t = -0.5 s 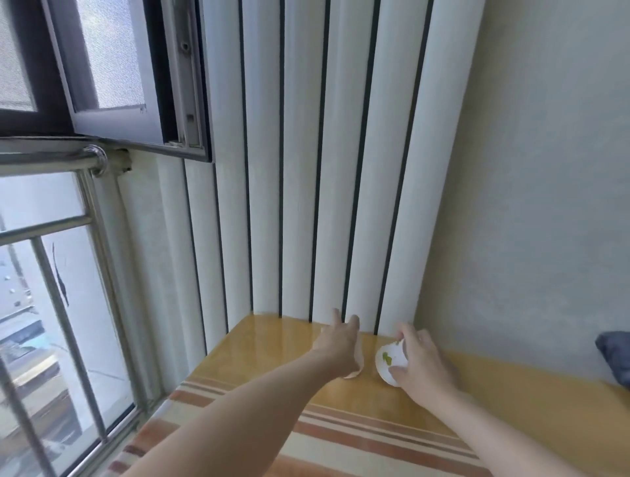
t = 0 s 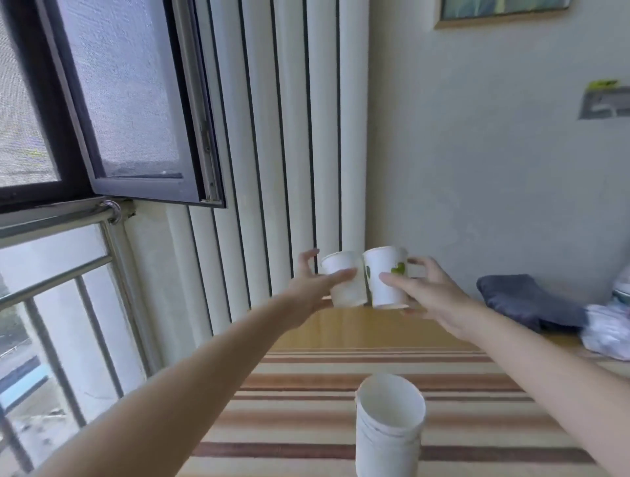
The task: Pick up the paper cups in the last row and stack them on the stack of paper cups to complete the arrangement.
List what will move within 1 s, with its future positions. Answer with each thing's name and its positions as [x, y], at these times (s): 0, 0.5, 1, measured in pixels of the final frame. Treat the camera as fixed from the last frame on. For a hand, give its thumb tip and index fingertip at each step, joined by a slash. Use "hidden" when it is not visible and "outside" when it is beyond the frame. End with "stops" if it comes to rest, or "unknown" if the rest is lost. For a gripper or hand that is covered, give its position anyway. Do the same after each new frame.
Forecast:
white paper cup: [345, 278] [386, 378] hidden
white paper cup with green print: [387, 277] [522, 359] [396, 380]
left hand: [355, 272]/[327, 255] [411, 410]/[387, 331] [353, 348]/[359, 343]
right hand: [379, 274]/[398, 259] [504, 378]/[519, 316] [375, 408]/[401, 337]

